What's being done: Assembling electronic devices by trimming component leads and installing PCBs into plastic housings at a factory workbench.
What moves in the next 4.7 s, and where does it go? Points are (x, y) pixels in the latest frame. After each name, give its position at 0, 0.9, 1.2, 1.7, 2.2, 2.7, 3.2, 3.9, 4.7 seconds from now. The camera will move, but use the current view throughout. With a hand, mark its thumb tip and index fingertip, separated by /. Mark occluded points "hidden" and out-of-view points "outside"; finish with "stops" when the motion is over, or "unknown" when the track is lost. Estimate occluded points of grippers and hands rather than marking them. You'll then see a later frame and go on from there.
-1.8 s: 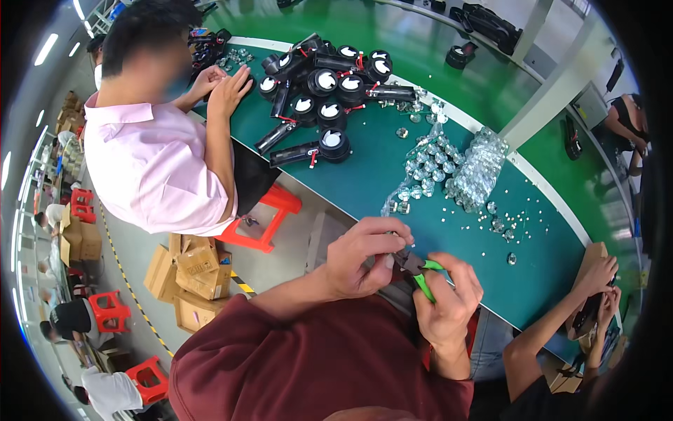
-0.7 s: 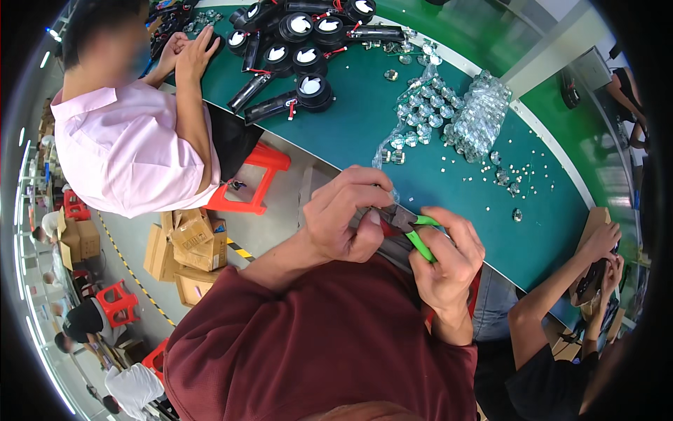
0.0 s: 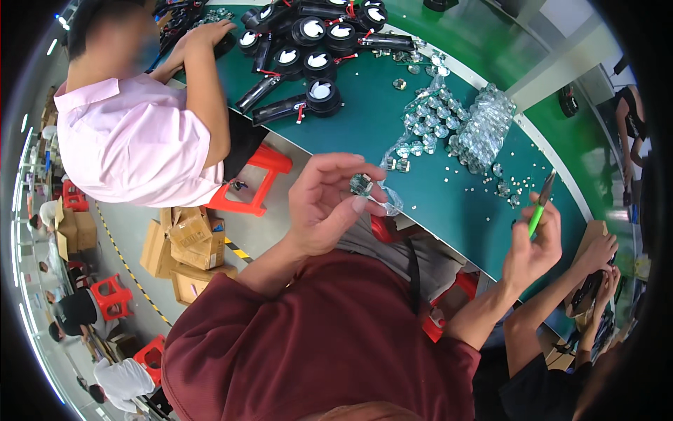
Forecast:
green-handled cutting pliers: (542, 203) (541, 152) (547, 152) (543, 151) (551, 150) (553, 150) (547, 151) (513, 181) (460, 213)
small round circuit board: (361, 185) (241, 15) hidden hidden hidden hidden hidden hidden hidden
small round circuit board: (497, 169) (497, 169) (497, 169) (497, 169) (497, 169) (497, 169) (487, 164) (464, 152) (442, 180)
left hand: (360, 198)/(360, 159) (250, 14)/(243, 14) (234, 4)/(226, 5) outside (483, 209)/(491, 185) (465, 195)/(473, 187) (488, 176)/(495, 168) (456, 151)/(466, 135) (433, 192)/(438, 165)
right hand: (524, 225)/(527, 213) (538, 169)/(544, 160) (543, 172)/(546, 158) (540, 172)/(543, 157) (545, 168)/(550, 154) (546, 167)/(550, 157) (542, 170)/(545, 160) (510, 202)/(509, 185) (463, 235)/(467, 218)

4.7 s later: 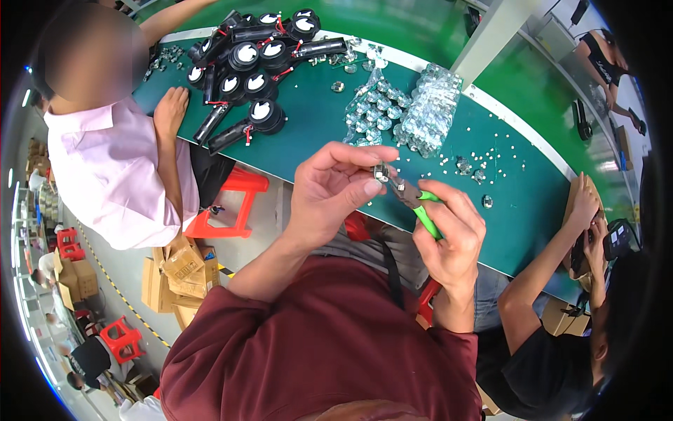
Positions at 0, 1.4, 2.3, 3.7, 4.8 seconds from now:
green-handled cutting pliers: (415, 201) (421, 207) (417, 212) (403, 215) (396, 214)
small round circuit board: (381, 173) (386, 176) (385, 180) (368, 184) (358, 186)
left hand: (374, 186)/(374, 159) (376, 192)/(380, 186) (381, 199)/(386, 179) (365, 193)/(371, 163) (347, 193)/(361, 164)
right hand: (425, 222)/(423, 204) (434, 232)/(433, 212) (427, 231)/(429, 217) (412, 236)/(409, 220) (405, 236)/(402, 219)

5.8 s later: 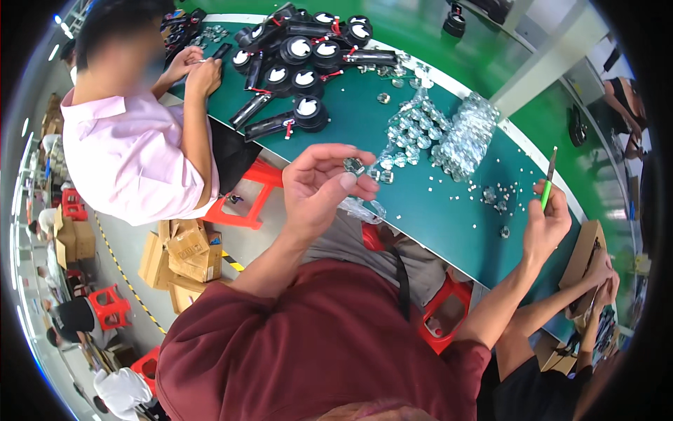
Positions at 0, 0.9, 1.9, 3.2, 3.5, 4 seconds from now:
green-handled cutting pliers: (549, 181) (532, 169) (527, 171) (500, 253) (487, 258) (490, 247)
small round circuit board: (354, 166) (223, 39) hidden hidden hidden hidden
small round circuit board: hidden hidden hidden (476, 252) (465, 262) (473, 255)
left hand: (348, 178)/(351, 150) (232, 33)/(225, 33) (446, 151)/(455, 134) (468, 260)/(487, 239) (458, 269)/(474, 253) (466, 262)/(474, 248)
right hand: (537, 201)/(539, 189) (529, 187)/(530, 176) (521, 190)/(524, 181) (482, 259)/(492, 252) (471, 265)/(482, 258) (478, 256)/(485, 253)

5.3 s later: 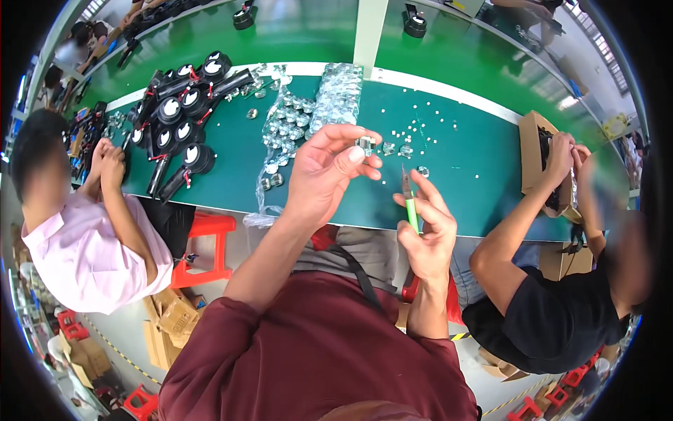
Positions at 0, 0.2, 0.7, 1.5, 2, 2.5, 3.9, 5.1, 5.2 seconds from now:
green-handled cutting pliers: (409, 197) (400, 204) (378, 212) (379, 212) (380, 215) (378, 217) (368, 225) (365, 227) (364, 229)
small round circuit board: (365, 145) (356, 164) (337, 185) (337, 190) (338, 189) (334, 194) (325, 204) (319, 211) (318, 209)
left hand: (358, 153)/(360, 134) (346, 171)/(353, 146) (321, 180)/(338, 164) (326, 185)/(342, 175) (333, 197)/(344, 172) (335, 208)/(339, 176) (322, 213)/(332, 180) (312, 218)/(322, 187) (312, 218)/(322, 187)
right hand: (406, 227)/(398, 201) (402, 229)/(396, 204) (390, 232)/(382, 211) (395, 232)/(387, 212) (389, 232)/(387, 218) (392, 235)/(389, 220) (382, 239)/(379, 226) (376, 245)/(376, 233) (373, 246)/(374, 233)

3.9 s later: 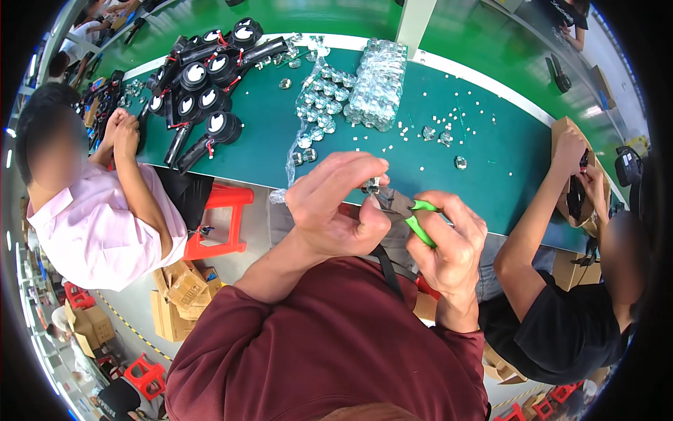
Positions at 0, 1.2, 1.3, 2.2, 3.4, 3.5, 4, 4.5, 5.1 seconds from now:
green-handled cutting pliers: (409, 212) (406, 214) (405, 215) (396, 217) (398, 210) (396, 211) (493, 128) (482, 126) (491, 131)
small round circuit board: (371, 185) (364, 193) (363, 190) (351, 201) (350, 196) (349, 197) (318, 181) (315, 176) hidden
left hand: (365, 194)/(383, 161) (354, 199)/(371, 167) (354, 199)/(371, 167) (347, 203)/(359, 174) (342, 200)/(353, 172) (329, 198)/(343, 170) (320, 193)/(318, 162) (318, 187)/(313, 162) (161, 77)/(155, 75)
right hand: (421, 228)/(421, 214) (414, 233)/(418, 221) (412, 235)/(415, 221) (415, 238)/(413, 224) (412, 230)/(411, 216) (418, 227)/(419, 215) (491, 151)/(491, 140) (482, 144)/(486, 133) (488, 148)/(491, 135)

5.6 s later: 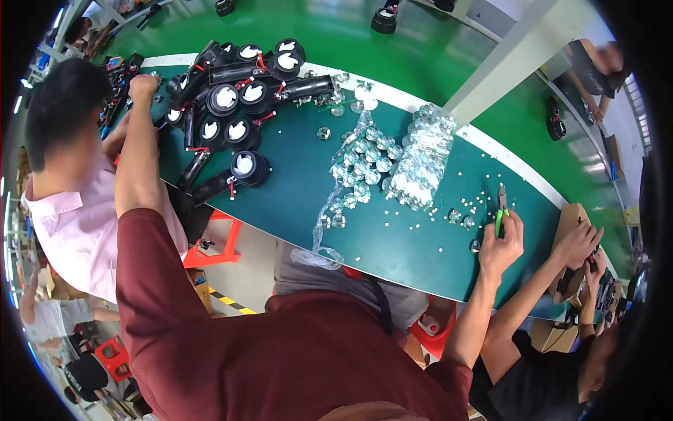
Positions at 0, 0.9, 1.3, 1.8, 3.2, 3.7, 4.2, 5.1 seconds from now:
green-handled cutting pliers: (502, 209) (502, 209) (499, 204) (496, 202) (521, 229) stops
strip of joined green circuit boards: (359, 94) (366, 94) (364, 97) (321, 68) (483, 224) (483, 250) (474, 256) (471, 239)
left hand: (153, 75)/(148, 78) (357, 116)/(362, 79) (353, 118)/(373, 77) (338, 95)/(310, 39) (470, 225)/(476, 213) (472, 241)/(471, 239) (477, 253)/(465, 255) (460, 237)/(467, 223)
right hand: (496, 224)/(502, 214) (498, 223)/(504, 211) (496, 218)/(502, 207) (490, 213)/(499, 209) (500, 223)/(498, 213) (498, 243)/(484, 252) (489, 246)/(475, 260) (481, 237)/(484, 227)

